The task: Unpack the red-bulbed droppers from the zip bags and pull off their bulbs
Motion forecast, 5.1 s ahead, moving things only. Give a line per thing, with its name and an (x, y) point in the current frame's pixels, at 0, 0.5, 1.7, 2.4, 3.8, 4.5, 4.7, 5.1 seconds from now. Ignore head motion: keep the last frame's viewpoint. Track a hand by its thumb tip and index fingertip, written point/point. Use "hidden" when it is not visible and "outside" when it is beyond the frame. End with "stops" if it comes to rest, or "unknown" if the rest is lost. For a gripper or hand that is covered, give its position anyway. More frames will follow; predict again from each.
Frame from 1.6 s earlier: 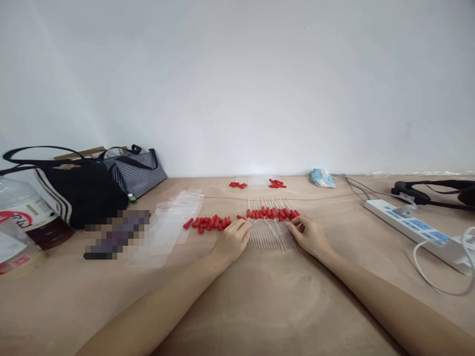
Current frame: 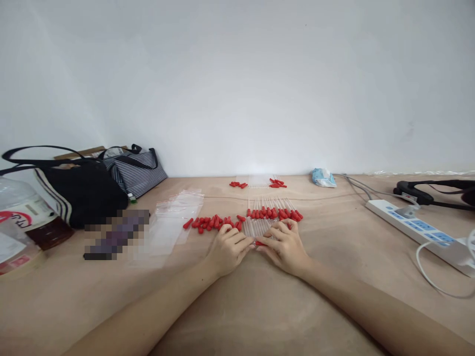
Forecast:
red rubber bulb: (259, 243) (270, 243) (294, 225) hidden hidden hidden hidden hidden
red rubber bulb: hidden hidden (298, 213) (262, 239) (295, 225) (296, 227) (296, 227) hidden
clear glass dropper tube: hidden hidden hidden (249, 239) (255, 217) hidden hidden hidden
left hand: (251, 245)/(253, 243) (242, 242)/(244, 245) (249, 241)/(250, 235) (248, 243)/(253, 230) (250, 225)/(258, 223) (264, 250)/(262, 231) (257, 255)/(258, 230) (244, 248)/(244, 224)
right hand: (260, 247)/(256, 240) (270, 244)/(266, 244) (294, 215)/(295, 213) (269, 241)/(262, 237) (299, 221)/(299, 223) (300, 211)/(302, 216) (296, 211)/(300, 220) (296, 211)/(296, 216)

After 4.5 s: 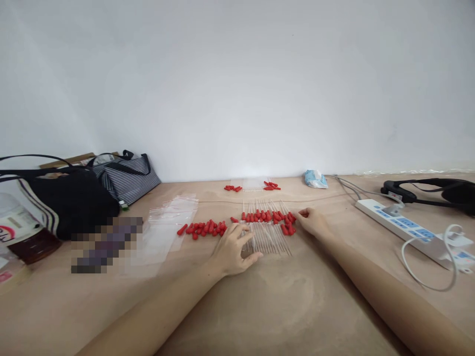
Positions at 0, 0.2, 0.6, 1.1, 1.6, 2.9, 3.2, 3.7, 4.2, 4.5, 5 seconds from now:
red rubber bulb: (292, 217) (292, 218) (284, 213) (252, 248) (254, 254) (291, 229) hidden hidden hidden hidden hidden
red rubber bulb: hidden hidden hidden (290, 219) (290, 219) (290, 219) (290, 219) (291, 220) (274, 233) (258, 251) (268, 246)
clear glass dropper tube: hidden hidden hidden hidden hidden hidden hidden hidden (261, 232) (250, 252) (236, 246)
left hand: (259, 254)/(257, 236) (253, 259)/(253, 235) (239, 253)/(240, 229) (245, 253)/(247, 249) (245, 256)/(244, 259) (260, 251)/(257, 237) (262, 268)/(257, 230) (254, 264)/(251, 232) (240, 251)/(242, 227) (247, 253)/(249, 251) (233, 249)/(236, 253)
right hand: (294, 214)/(297, 218) (290, 214)/(294, 222) (290, 214)/(290, 219) (258, 250)/(250, 245) (256, 255)/(257, 255) (291, 215)/(292, 219) (291, 213)/(296, 220) (287, 214)/(295, 224) (273, 232)/(276, 235) (256, 253)/(257, 249) (267, 249)/(269, 251)

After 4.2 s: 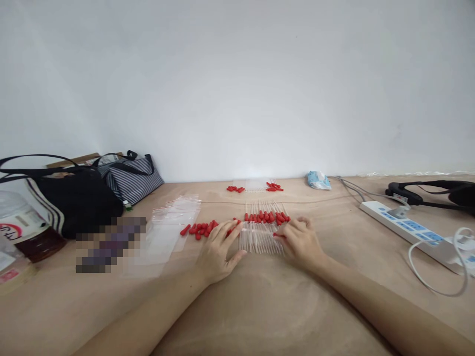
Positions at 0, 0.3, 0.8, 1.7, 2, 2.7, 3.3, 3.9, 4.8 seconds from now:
red rubber bulb: (278, 234) (262, 252) (273, 247) (295, 229) hidden hidden hidden hidden hidden
clear glass dropper tube: (264, 233) (253, 253) (239, 247) (253, 227) hidden hidden hidden hidden hidden
red rubber bulb: hidden hidden hidden hidden hidden (287, 218) (293, 209) (260, 247) (286, 226)
clear glass dropper tube: hidden hidden hidden hidden hidden hidden hidden (250, 247) (237, 229)
left hand: (243, 252)/(245, 228) (250, 254)/(253, 252) (237, 249)/(239, 254) (263, 241)/(264, 242) (266, 254)/(264, 240) (240, 254)/(243, 250) (239, 252)/(245, 238) (247, 247)/(252, 246) (229, 240)/(236, 229)
right hand: (277, 233)/(279, 236) (260, 254)/(261, 250) (270, 250)/(272, 252) (294, 222)/(300, 229) (298, 218)/(302, 228) (286, 218)/(295, 225) (291, 211)/(293, 217) (261, 249)/(256, 244) (287, 226)/(282, 219)

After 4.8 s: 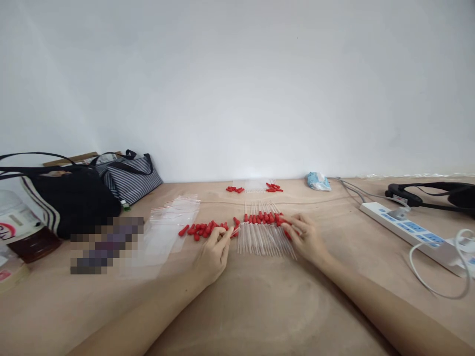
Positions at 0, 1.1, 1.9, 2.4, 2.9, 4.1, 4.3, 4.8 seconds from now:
red rubber bulb: hidden (283, 216) (281, 217) (261, 248) (260, 253) (298, 223) (299, 227) hidden
clear glass dropper tube: hidden hidden hidden (253, 249) (253, 254) (264, 227) hidden hidden
left hand: (228, 241)/(235, 230) (248, 255)/(249, 240) (241, 241)/(244, 223) (253, 250)/(257, 250) (251, 253)/(256, 254) (262, 237)/(265, 241) (275, 246)/(270, 242) (232, 254)/(237, 247)
right hand: (286, 227)/(281, 220) (297, 218)/(299, 220) (280, 220)/(282, 221) (265, 250)/(259, 245) (265, 255)/(262, 255) (296, 220)/(297, 222) (299, 217)/(299, 221) (293, 215)/(294, 218)

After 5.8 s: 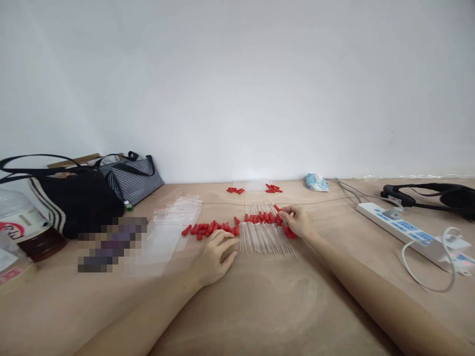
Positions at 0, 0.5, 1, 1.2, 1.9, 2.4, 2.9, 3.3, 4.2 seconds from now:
red rubber bulb: (278, 209) (258, 245) (255, 253) (257, 252) (299, 212) (299, 223) hidden hidden hidden
clear glass dropper tube: hidden (247, 247) (247, 253) (249, 253) (241, 225) hidden hidden hidden hidden
red rubber bulb: hidden (279, 218) (279, 218) (279, 218) (279, 218) (279, 218) (278, 219) (278, 219) (255, 258)
left hand: (233, 251)/(241, 242) (245, 249)/(247, 246) (245, 253)/(250, 256) (239, 250)/(244, 253) (238, 233)/(245, 226) (246, 244)/(247, 235) (234, 235)/(238, 234) (238, 255)/(241, 244) (244, 257)/(244, 259)
right hand: (281, 212)/(279, 215) (260, 251)/(258, 244) (258, 252)/(260, 254) (266, 251)/(267, 254) (299, 215)/(303, 215) (299, 217)/(299, 223) (276, 217)/(282, 222) (278, 221)/(282, 224) (258, 257)/(257, 258)

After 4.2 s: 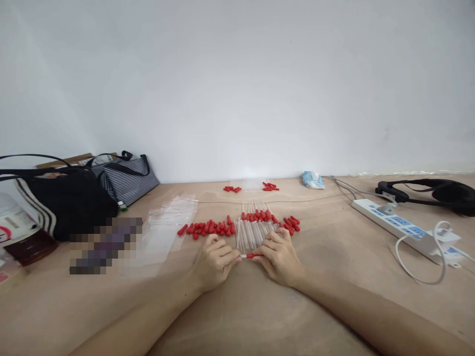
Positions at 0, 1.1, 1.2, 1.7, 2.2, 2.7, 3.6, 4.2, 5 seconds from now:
red rubber bulb: (250, 256) (297, 213) (294, 213) hidden hidden hidden hidden hidden hidden
clear glass dropper tube: (243, 256) (250, 222) (254, 224) hidden hidden hidden hidden hidden hidden
red rubber bulb: (274, 219) (274, 219) (274, 219) (274, 219) (274, 218) (266, 241) (254, 254) (274, 227) (272, 233)
clear glass dropper tube: hidden hidden hidden hidden hidden (249, 243) (245, 255) (217, 222) (201, 231)
left hand: (240, 256)/(240, 257) (251, 231)/(256, 236) (257, 236)/(259, 238) (232, 244)/(233, 237) (227, 240)/(230, 240) (234, 245)/(237, 227) (241, 254)/(241, 259) (212, 230)/(219, 225) (200, 235)/(202, 224)
right hand: (254, 256)/(253, 256) (293, 215)/(294, 216) (290, 216)/(290, 217) (285, 211)/(284, 214) (275, 217)/(279, 217) (269, 240)/(264, 235) (260, 256)/(257, 256) (275, 229)/(273, 227) (273, 222)/(273, 232)

